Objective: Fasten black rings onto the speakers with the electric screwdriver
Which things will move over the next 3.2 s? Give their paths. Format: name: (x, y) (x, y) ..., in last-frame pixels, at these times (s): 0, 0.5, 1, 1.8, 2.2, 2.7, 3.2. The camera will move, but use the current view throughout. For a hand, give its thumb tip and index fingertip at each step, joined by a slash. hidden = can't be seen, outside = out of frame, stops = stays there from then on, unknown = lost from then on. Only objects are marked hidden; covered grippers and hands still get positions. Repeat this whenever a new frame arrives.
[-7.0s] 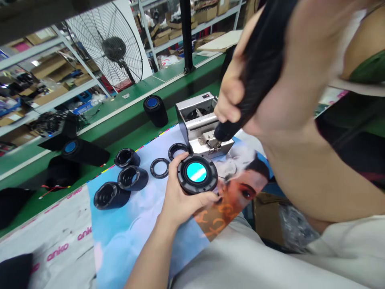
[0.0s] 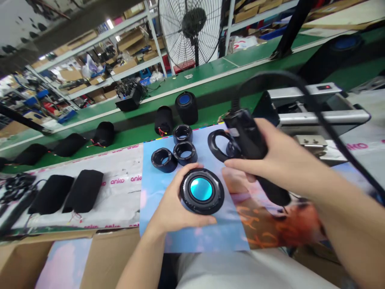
black electric screwdriver: (256, 154) (251, 175) (279, 163) (277, 169) (274, 169) (280, 167) (277, 171)
black cylindrical speaker: (202, 191) (232, 184) (243, 180) (241, 181) (238, 183) stops
black plastic ring: (223, 145) (233, 180) (240, 177) (240, 179) stops
left hand: (220, 226)/(197, 164) (265, 219)/(229, 154) (272, 226)/(220, 138) (267, 220)/(219, 144) (271, 221)/(227, 144) (249, 223)/(220, 151) (243, 215)/(220, 152)
right hand: (225, 161)/(232, 132) (250, 198)/(225, 156) (253, 193)/(247, 148) (254, 198)/(244, 157) (255, 197)/(254, 163) (240, 180)/(242, 150) (256, 197)/(256, 170)

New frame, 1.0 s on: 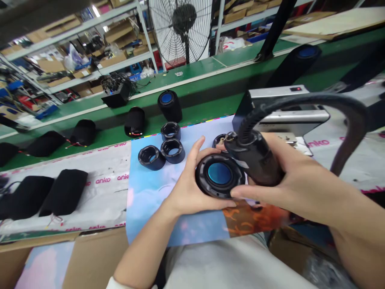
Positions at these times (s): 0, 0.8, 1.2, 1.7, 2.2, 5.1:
black electric screwdriver: (254, 158) (253, 164) (250, 164) (255, 162) (253, 166) hidden
black cylindrical speaker: (220, 175) (218, 176) (218, 177) (217, 179) (218, 179) (262, 169)
black plastic ring: (220, 173) (220, 174) (219, 175) (219, 178) (220, 177) (271, 166)
left hand: (246, 217)/(203, 135) (243, 211)/(202, 140) (245, 212)/(209, 141) (227, 215)/(202, 147) (221, 208)/(203, 149) (295, 197)/(260, 150)
right hand: (231, 187)/(227, 145) (232, 191)/(225, 154) (233, 191)/(234, 158) (221, 175)/(223, 147) (234, 190)/(236, 165) unknown

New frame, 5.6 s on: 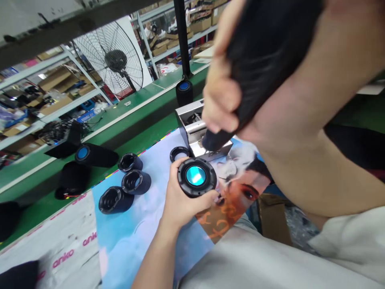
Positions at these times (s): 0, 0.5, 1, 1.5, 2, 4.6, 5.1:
black electric screwdriver: hidden (226, 92) (196, 69) (124, 58) (220, 76) hidden hidden
black cylindrical speaker: (197, 177) (196, 178) (198, 177) (199, 178) (197, 177) (94, 140) (94, 152)
black plastic ring: (197, 176) (196, 176) (197, 175) (197, 177) (196, 176) (77, 119) hidden
left hand: (218, 191)/(190, 161) (221, 193)/(189, 160) (221, 193)/(190, 159) (223, 192)/(197, 159) (223, 195)/(179, 156) (122, 139)/(88, 127) (95, 140)/(87, 138)

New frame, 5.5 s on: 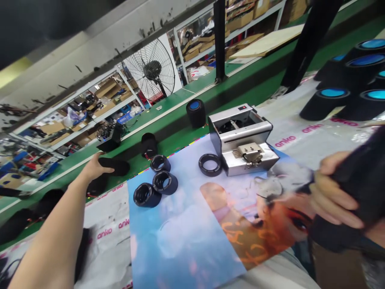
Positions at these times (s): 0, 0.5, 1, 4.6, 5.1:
black cylindrical speaker: (112, 166) hidden (191, 218) (214, 208) (213, 210)
black plastic ring: (210, 164) (210, 166) (210, 168) (210, 208) (209, 210)
left hand: (114, 153)/(105, 152) (95, 192)/(54, 153) (219, 259)/(177, 193) (237, 239)/(192, 190) (238, 241)/(191, 192)

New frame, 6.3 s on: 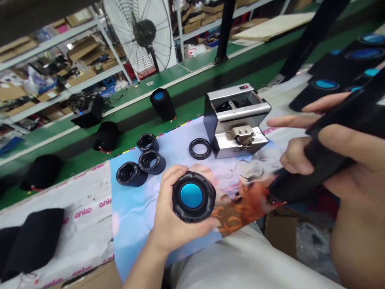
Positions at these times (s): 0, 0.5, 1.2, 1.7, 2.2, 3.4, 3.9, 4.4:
black electric screwdriver: (331, 149) (210, 194) (269, 170) (252, 172) (238, 174) (226, 178) (256, 172) hidden
black cylindrical speaker: (192, 197) (190, 193) (193, 189) (193, 190) (194, 191) (188, 193) (192, 193) (193, 190)
black plastic ring: (194, 196) (191, 194) (224, 156) (196, 191) (197, 188) (192, 188) (192, 192) (193, 189)
left hand: (224, 226)/(188, 172) (225, 233)/(175, 160) (217, 214)/(184, 175) (223, 222)/(178, 172) (222, 219)/(172, 169) (224, 232)/(171, 166) (227, 227)/(188, 168) (215, 203)/(187, 167)
right hand: (295, 135)/(302, 114) (208, 214)/(186, 177) (230, 177)/(239, 150) unknown

